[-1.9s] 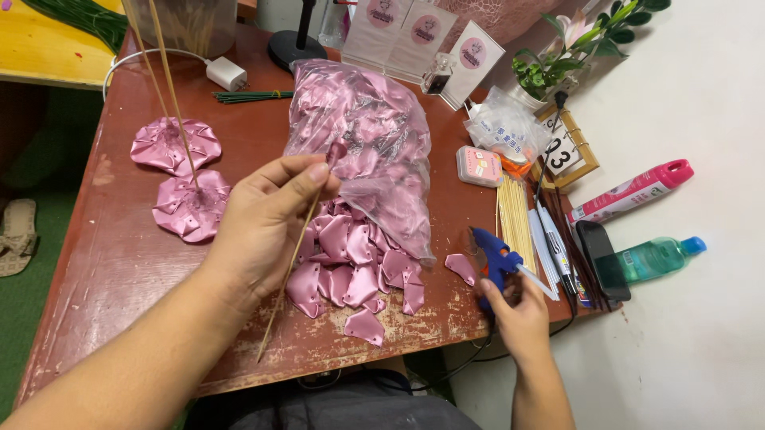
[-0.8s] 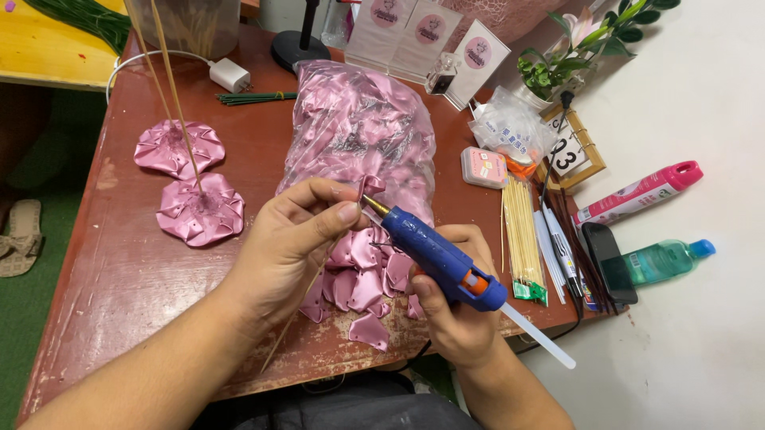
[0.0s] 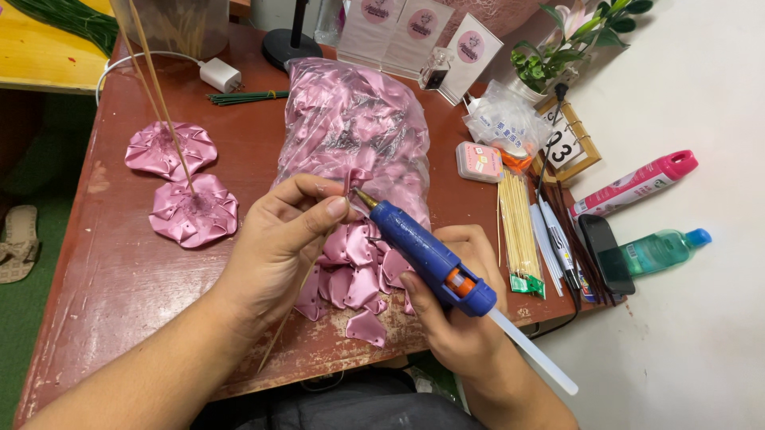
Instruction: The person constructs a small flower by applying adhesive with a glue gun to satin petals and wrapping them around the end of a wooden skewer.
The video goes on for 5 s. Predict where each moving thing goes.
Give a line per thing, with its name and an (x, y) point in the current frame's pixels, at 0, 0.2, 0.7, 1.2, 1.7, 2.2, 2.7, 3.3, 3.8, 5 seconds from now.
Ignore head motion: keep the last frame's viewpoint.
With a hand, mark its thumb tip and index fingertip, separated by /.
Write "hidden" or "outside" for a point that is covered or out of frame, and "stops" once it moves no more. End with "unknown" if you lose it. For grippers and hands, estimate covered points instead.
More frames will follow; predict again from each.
blue hot glue gun: (428, 256) (469, 255) (497, 246) stops
wooden skewer with pink satin bud: (311, 260) (314, 255) (315, 260) (311, 226) (326, 215) (341, 221) (345, 230) (354, 239) (360, 228) (334, 186)
left hand: (341, 208)/(339, 190) (336, 207)/(331, 188) (334, 207)/(330, 190) (306, 186)/(299, 171) (307, 185)/(297, 166) (316, 195)/(313, 180) (327, 214)/(334, 199) (334, 222)/(353, 217) (338, 212)/(356, 205) (302, 145)/(309, 132)
right hand: (407, 274)/(423, 263) (443, 273)/(453, 252) (485, 246)/(482, 244) (535, 327)/(555, 288) (332, 228)/(329, 220) (348, 231)/(344, 224) (350, 241)/(350, 227) (347, 245)/(356, 235) (350, 232)/(355, 227) (350, 218)/(343, 201)

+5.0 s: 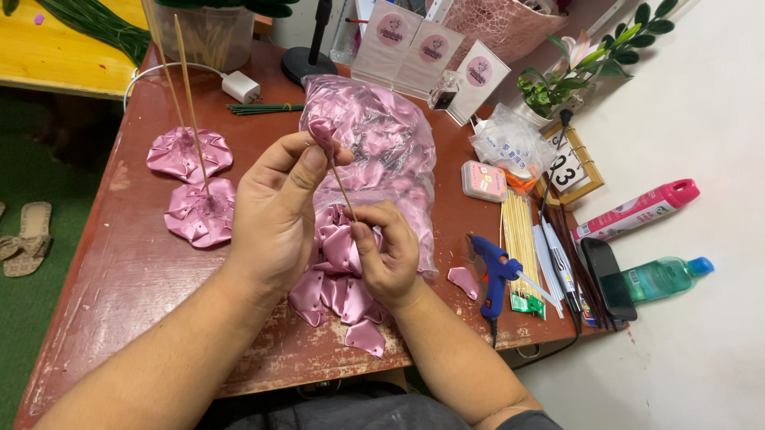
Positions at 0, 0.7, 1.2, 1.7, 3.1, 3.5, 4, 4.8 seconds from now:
wooden skewer with pink satin bud: (344, 195) (346, 202) (340, 204) (341, 204) (365, 223) (389, 255) (394, 270) (385, 253)
left hand: (317, 154)/(324, 142) (328, 163)/(326, 145) (319, 166)/(307, 151) (317, 165)/(305, 152) (350, 211)/(363, 181) (394, 257)/(402, 229) (388, 273)/(401, 252) (374, 250)/(388, 230)
right hand: (357, 227)/(351, 210) (355, 227)/(348, 212) (350, 229)/(344, 215) (351, 229)/(344, 215) (371, 237)/(368, 221) (389, 232)/(383, 254) (391, 228)/(370, 246) (373, 249)/(386, 231)

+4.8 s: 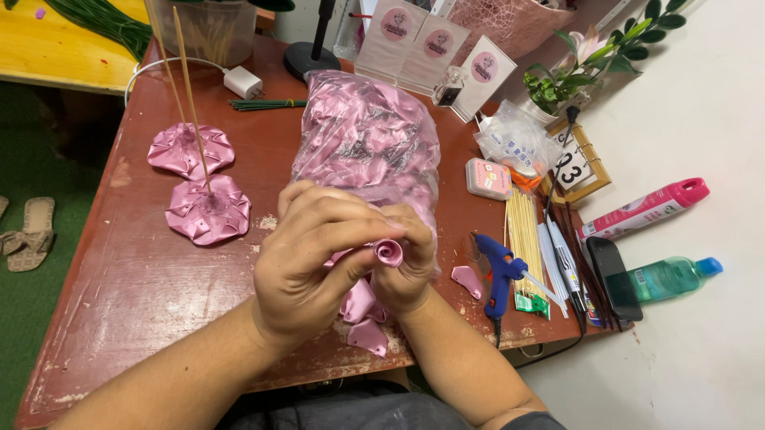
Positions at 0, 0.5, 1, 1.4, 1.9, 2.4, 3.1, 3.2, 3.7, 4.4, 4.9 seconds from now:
wooden skewer with pink satin bud: (388, 253) (385, 235) (293, 163) (309, 220) (305, 260) (339, 266) (328, 249) (328, 248) (325, 246) (305, 224) (260, 202)
pink satin petal: (368, 338) (368, 338) (368, 338) (375, 301) (383, 258) (390, 218) (342, 205) (341, 205) (336, 203) (311, 182) (277, 169)
left hand: (377, 250)/(392, 229) (385, 233)/(389, 216) (282, 152)/(278, 132) (318, 149)/(330, 145) (339, 196)/(338, 201) (361, 217)/(359, 221) (332, 200)/(333, 195) (330, 199)/(332, 197) (326, 199)/(325, 198) (295, 174)/(294, 171) (245, 146)/(249, 156)
right hand: (376, 248)/(389, 230) (382, 239)/(395, 221) (371, 251)/(361, 228) (370, 330)/(373, 321) (369, 256)/(362, 243) (396, 250)/(403, 227) (450, 338)/(440, 319) (473, 357)/(459, 345) (479, 382)/(470, 378) (340, 352)/(327, 343) (356, 344)/(347, 322)

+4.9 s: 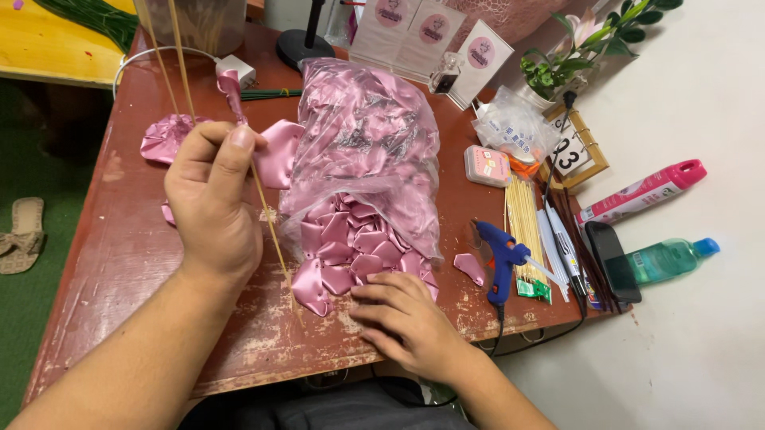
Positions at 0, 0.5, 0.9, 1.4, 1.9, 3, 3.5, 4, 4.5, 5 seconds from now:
blue hot glue gun: (504, 252) (504, 252) (504, 252) (504, 252) (504, 254) (504, 322) (497, 313) (478, 323) (470, 337) (459, 340)
wooden skewer with pink satin bud: (261, 191) (291, 220) (306, 233) (317, 246) (324, 252) (350, 289) (351, 292) (348, 288) (343, 282) (338, 276)
pink satin petal: (279, 154) (314, 183) (333, 192) (354, 190) (366, 196) (401, 274) (399, 276) (400, 273) (394, 264) (391, 257)
pile of pink satin petals: (362, 253) (373, 245) (380, 257) stops
left hand: (243, 132)/(248, 143) (298, 148)/(304, 161) (315, 170)/(320, 179) (337, 189)/(339, 190) (346, 200)/(351, 205) (376, 265)/(383, 271) (379, 273)/(382, 276) (377, 269)/(378, 271) (373, 260)/(380, 267) (366, 249)/(370, 259)
right hand: (362, 333)/(352, 311) (328, 318)/(320, 262) (405, 347)/(391, 319) (511, 295)/(516, 281) (491, 264)/(495, 248) (480, 342)/(465, 321) (472, 330)/(460, 304) (452, 336)/(446, 345) (443, 353)/(446, 355) (434, 358)/(450, 358)

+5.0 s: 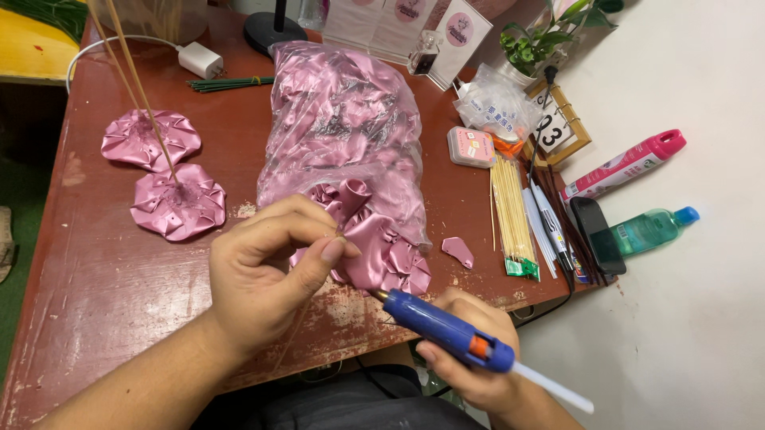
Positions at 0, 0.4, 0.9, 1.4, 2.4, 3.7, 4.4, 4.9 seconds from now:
blue hot glue gun: (445, 328) (493, 235) (487, 242) stops
wooden skewer with pink satin bud: (314, 272) (302, 236) (306, 227) (324, 208) (376, 171) (382, 175) (369, 196) (376, 214)
pink satin petal: (367, 250) (342, 201) (335, 173) (323, 154) (339, 174) (338, 169) (323, 188) (344, 205)
left hand: (341, 243)/(347, 252) (304, 196)/(326, 202) (284, 171)/(311, 169) (292, 156)/(306, 152) (322, 194)/(321, 154) (307, 181)/(316, 159) (326, 199)/(324, 195) (343, 223)/(345, 211)
right hand: (421, 347)/(438, 346) (476, 234)/(480, 239) (473, 314)/(479, 317) (347, 231)/(337, 215) (380, 174)/(365, 168) (381, 177)/(366, 167) (361, 192)/(345, 186) (380, 207)/(367, 200)

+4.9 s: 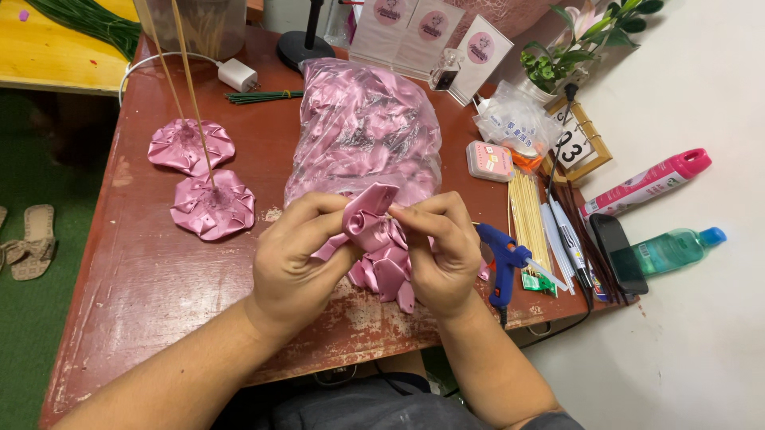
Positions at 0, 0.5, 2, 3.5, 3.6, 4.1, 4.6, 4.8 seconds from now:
wooden skewer with pink satin bud: (400, 222) (396, 242) (384, 224) (395, 257) (403, 264) (438, 317) (465, 369) (468, 368)
pink satin petal: (371, 213) (372, 234) (354, 208) (409, 227) (417, 242) (458, 318) (478, 367) (477, 367)
left hand: (369, 229)/(372, 218) (364, 242)/(367, 237) (334, 218)/(330, 213) (373, 250)/(394, 236) (380, 259)/(405, 245) (426, 334)/(456, 331) (462, 385)/(489, 373) (463, 387)/(484, 364)
right hand: (404, 215)/(393, 208) (399, 238)/(392, 239) (372, 231)/(371, 226) (398, 269)/(406, 262) (405, 281)/(416, 274) (421, 322)/(423, 306) (419, 342)/(414, 323) (419, 348)/(408, 328)

